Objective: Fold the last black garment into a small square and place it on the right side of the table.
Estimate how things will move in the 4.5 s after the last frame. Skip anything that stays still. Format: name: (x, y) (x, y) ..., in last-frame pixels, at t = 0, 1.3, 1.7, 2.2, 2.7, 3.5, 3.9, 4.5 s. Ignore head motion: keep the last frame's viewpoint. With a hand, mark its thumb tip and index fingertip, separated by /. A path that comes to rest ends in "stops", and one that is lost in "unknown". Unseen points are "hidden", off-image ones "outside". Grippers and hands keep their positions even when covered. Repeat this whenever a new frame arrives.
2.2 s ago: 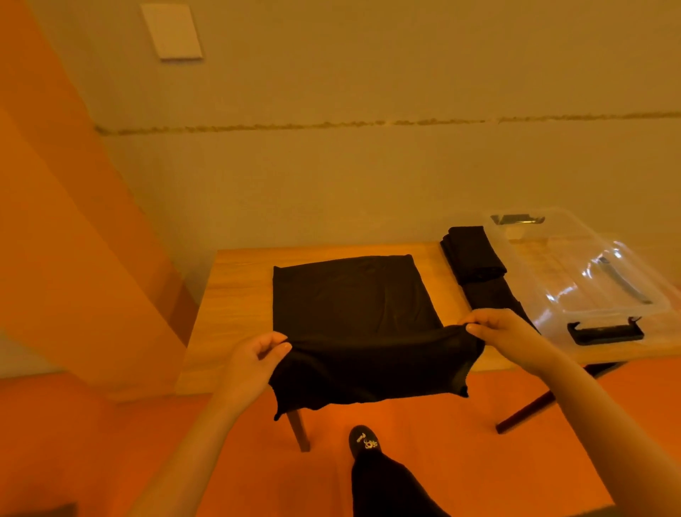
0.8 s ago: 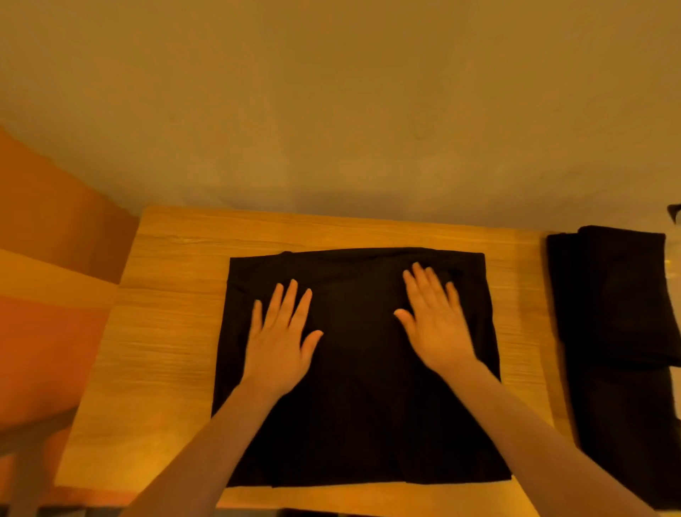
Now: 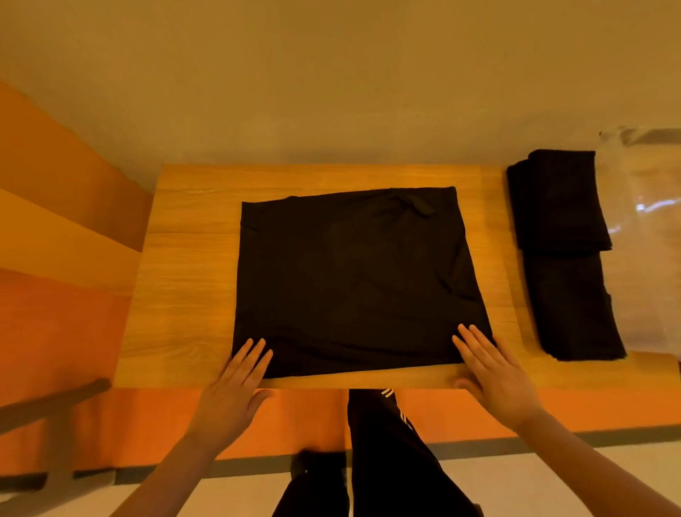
black garment: (356, 284) (363, 290) (357, 281) (365, 274) (365, 274) (365, 274) (365, 274) (364, 300)
left hand: (275, 381)/(266, 349) (267, 274)/(257, 256) (278, 223)/(262, 197) (327, 228)/(315, 200) (343, 226)/(334, 199) (255, 341)/(247, 338) (290, 378)/(279, 354) (244, 385)/(257, 369)
right hand: (452, 372)/(452, 331) (461, 256)/(466, 236) (431, 209)/(440, 181) (388, 220)/(385, 196) (375, 214)/(378, 188) (450, 358)/(455, 333) (464, 383)/(470, 366) (492, 403)/(477, 389)

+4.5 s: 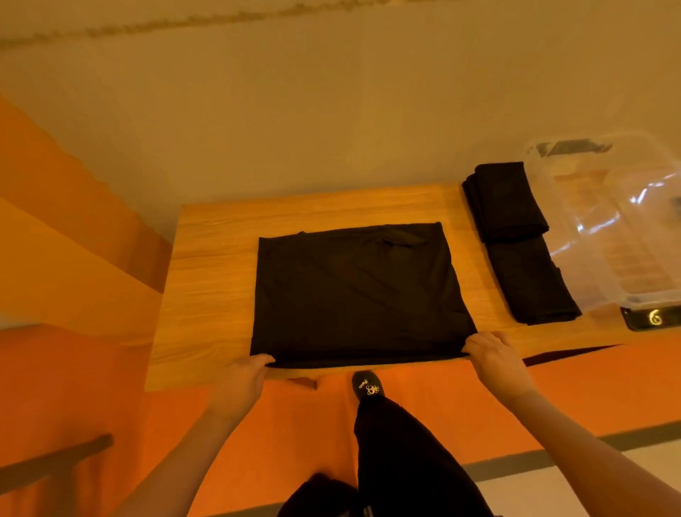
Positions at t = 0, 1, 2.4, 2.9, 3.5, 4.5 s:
black garment: (360, 296) (334, 167) (359, 288) (359, 274) (356, 278) (367, 272)
left hand: (262, 374)/(272, 360) (162, 72)/(169, 80) (257, 314)/(264, 324) (270, 242)/(268, 243) (312, 269)/(299, 252) (352, 246)/(348, 215)
right hand: (480, 370)/(465, 359) (491, 50)/(479, 48) (469, 285)/(460, 280) (436, 221)/(438, 228) (385, 248)/(390, 231) (395, 286)/(409, 266)

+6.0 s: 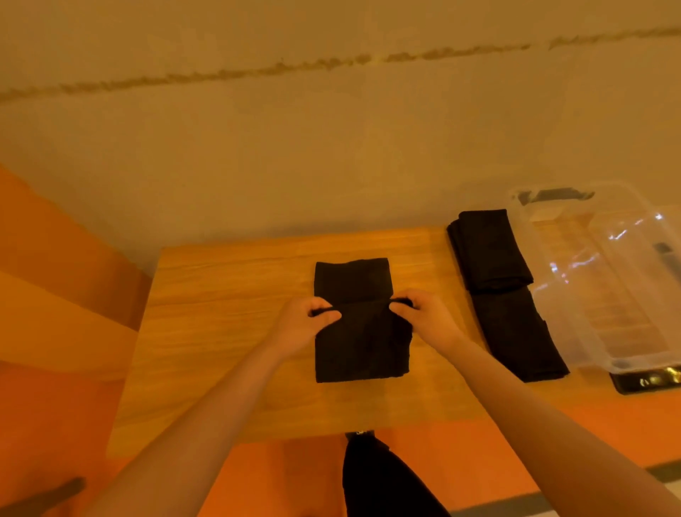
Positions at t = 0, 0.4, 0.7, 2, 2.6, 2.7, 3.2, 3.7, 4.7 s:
black garment: (360, 323) (355, 308) (355, 311) (355, 300) (352, 309) (353, 306) (354, 302) (350, 299) (349, 317)
left hand: (338, 311)/(342, 313) (331, 259)/(330, 262) (323, 260)/(321, 263) (328, 336)/(335, 323) (311, 288)/(313, 290) (317, 278)/(316, 278) (317, 280)/(307, 273) (378, 326)/(372, 302) (342, 298)/(334, 299)
right hand: (390, 302)/(385, 298) (380, 259)/(375, 263) (379, 260)/(379, 262) (398, 353)/(386, 332) (382, 288)/(377, 293) (383, 281)/(382, 281) (390, 289)/(395, 277) (388, 282)/(388, 264) (354, 293)/(358, 296)

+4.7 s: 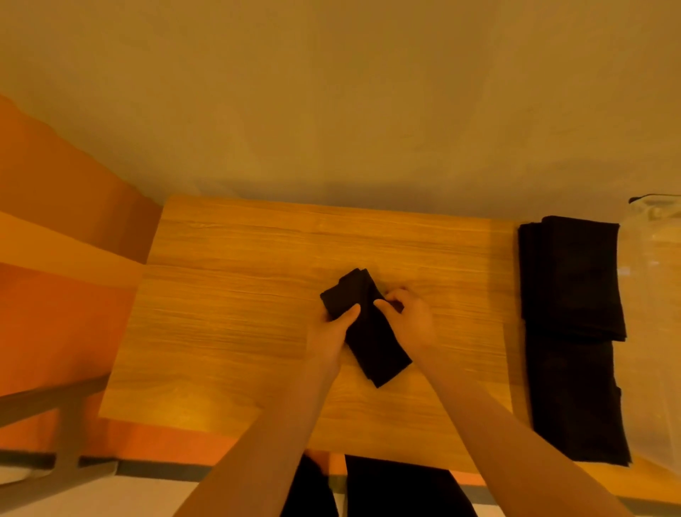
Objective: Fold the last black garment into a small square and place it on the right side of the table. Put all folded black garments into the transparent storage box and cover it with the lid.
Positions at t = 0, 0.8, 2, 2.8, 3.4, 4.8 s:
black garment: (365, 326) (512, 399) (575, 390) (570, 426) outside (663, 290)
folded black garments: (576, 400) (576, 400) hidden (551, 425) outside hidden
left hand: (360, 305)/(351, 300) (505, 345)/(514, 340) (557, 356)/(518, 335) (573, 394)/(571, 394) outside (660, 267)/(614, 239)
right hand: (376, 298)/(380, 300) (533, 424)/(527, 398) (609, 426)/(596, 370) (578, 415)/(620, 366) outside outside/(675, 269)

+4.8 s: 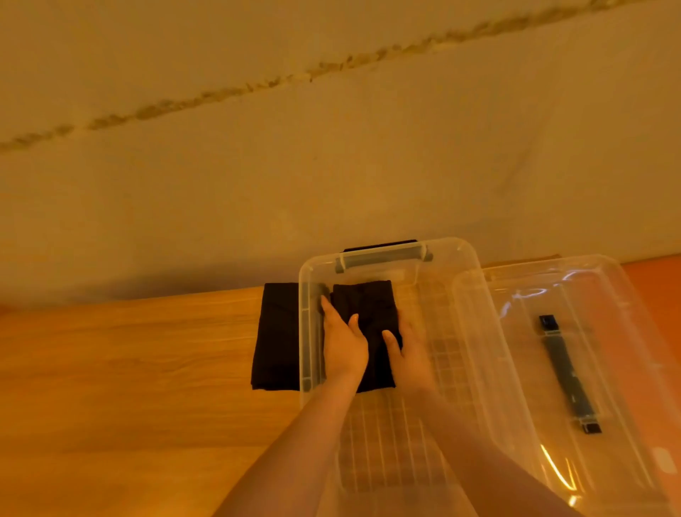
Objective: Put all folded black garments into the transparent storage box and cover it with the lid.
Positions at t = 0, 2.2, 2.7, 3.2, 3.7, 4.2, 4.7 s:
thick stack of folded black garments: (279, 336) (276, 343) (203, 360) (252, 346) (422, 326) (439, 327) (433, 328)
right hand: (383, 328)/(393, 307) (281, 348)/(287, 318) (203, 364)/(271, 328) (232, 383)/(290, 334) (437, 320)/(460, 297) (425, 336)/(439, 312) (421, 335)/(428, 327)

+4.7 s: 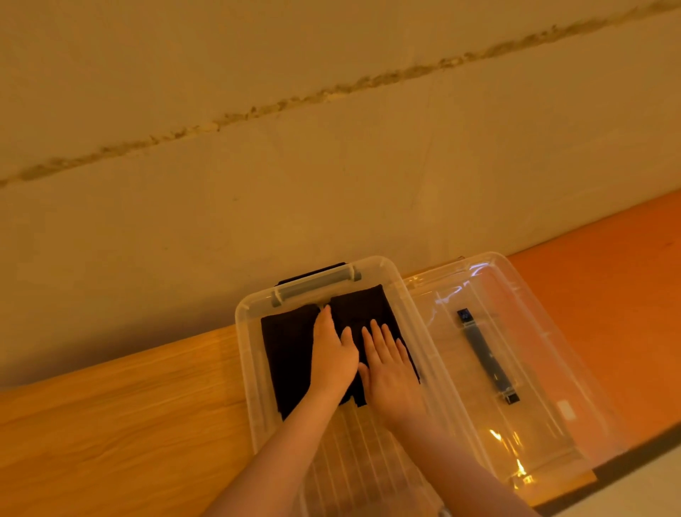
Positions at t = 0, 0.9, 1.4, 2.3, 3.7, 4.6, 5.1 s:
thick stack of folded black garments: (370, 341) (365, 338) (271, 440) stops
transparent storage box: (356, 389) (356, 389) (356, 389) (350, 409) (307, 492) (314, 489) (335, 481)
transparent lid with black handle: (488, 356) (488, 356) (488, 356) (476, 342) (322, 434) (305, 427) (324, 423)
left hand: (347, 324)/(324, 298) (329, 362)/(302, 324) (337, 345)/(308, 316) (274, 373)/(267, 366) outside outside outside
right hand: (361, 351)/(367, 341) (335, 319)/(336, 298) (344, 314)/(350, 278) (564, 389)/(587, 380) outside outside outside/(458, 487)

